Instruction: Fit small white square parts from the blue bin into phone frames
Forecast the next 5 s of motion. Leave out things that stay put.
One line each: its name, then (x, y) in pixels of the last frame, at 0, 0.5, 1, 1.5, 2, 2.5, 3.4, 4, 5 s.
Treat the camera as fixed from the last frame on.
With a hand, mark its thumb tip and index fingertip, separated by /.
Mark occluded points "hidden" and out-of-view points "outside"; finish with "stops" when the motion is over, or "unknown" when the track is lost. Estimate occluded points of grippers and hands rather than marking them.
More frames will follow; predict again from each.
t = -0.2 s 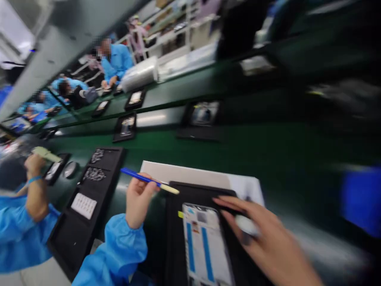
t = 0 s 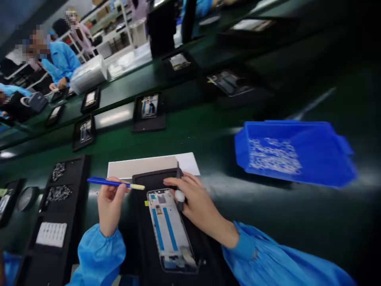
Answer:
blue pen tool with cream tip: (115, 184) (140, 199) (147, 202) (152, 202) (155, 197) (148, 197) (150, 205) (153, 206) (130, 198)
black tweezers with white wrap: (179, 195) (183, 198) stops
left hand: (123, 182)/(118, 182) (153, 198)/(153, 196) (158, 201)/(159, 197) (162, 200)/(163, 197) (165, 197)/(165, 194) (161, 198)/(162, 195) (164, 201)/(165, 199) (165, 201)/(166, 197) (137, 198)/(142, 200)
right hand: (174, 189)/(163, 183) (178, 198)/(166, 185) stops

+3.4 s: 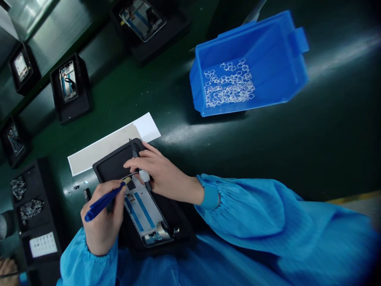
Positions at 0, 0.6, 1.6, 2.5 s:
blue pen tool with cream tip: (106, 200) (110, 199) (80, 205) (132, 196)
black tweezers with white wrap: (143, 175) (144, 175) (144, 176) (161, 164)
left hand: (122, 187)/(121, 185) (124, 186)/(123, 183) (89, 200)/(96, 200) (117, 194)/(126, 181)
right hand: (141, 173)/(125, 170) (141, 173)/(124, 170) (139, 174)/(123, 173) (141, 161)/(130, 152)

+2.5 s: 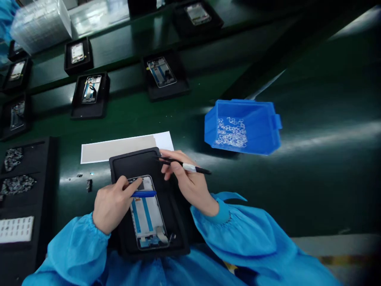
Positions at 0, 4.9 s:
blue pen tool with cream tip: (141, 194) (112, 89)
black tweezers with white wrap: (188, 167) (154, 82)
black tray with phone frame: (90, 95) (129, 82)
left hand: (127, 188)/(138, 180) (116, 91)/(112, 92)
right hand: (173, 160)/(159, 152) (144, 75)/(146, 75)

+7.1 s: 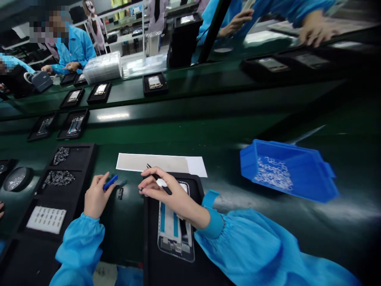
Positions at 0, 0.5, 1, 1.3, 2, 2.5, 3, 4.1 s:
blue pen tool with cream tip: (110, 183) (111, 242) (110, 216) (115, 206) (120, 214) (128, 191) (136, 189) (165, 182)
black tweezers with white wrap: (161, 183) (165, 191) (173, 192) (175, 188) (188, 196) (298, 178) (209, 192) (197, 199)
left hand: (111, 182)/(110, 175) (130, 234)/(138, 218) (129, 198)/(135, 211) (139, 197)/(134, 196) (146, 201)/(138, 204) (147, 189)/(135, 187) (156, 191)/(144, 182) (176, 186)/(175, 181)
right hand: (142, 190)/(143, 178) (148, 195)/(145, 182) (152, 198)/(149, 184) (156, 194)/(151, 177) (168, 194)/(167, 182) (259, 169)/(264, 161) (203, 182)/(197, 179) (189, 189)/(185, 182)

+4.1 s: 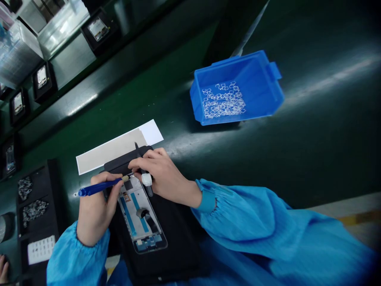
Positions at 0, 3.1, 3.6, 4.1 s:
blue pen tool with cream tip: (102, 186) hidden hidden (135, 143)

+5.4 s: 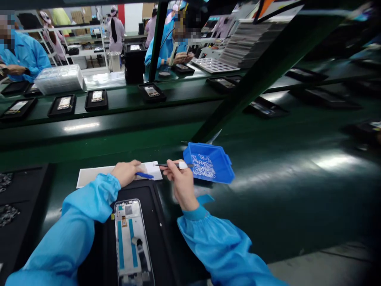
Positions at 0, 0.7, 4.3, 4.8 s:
blue pen tool with cream tip: (143, 175) (129, 189) hidden hidden
black tweezers with white wrap: (182, 166) (156, 195) (187, 247) (198, 230)
black tray with phone frame: (137, 242) (137, 242) (128, 230) (98, 139)
left hand: (135, 173)/(144, 170) (129, 195)/(127, 198) unknown
right hand: (166, 160)/(169, 167) (141, 193)/(145, 201) (165, 229)/(154, 207) unknown

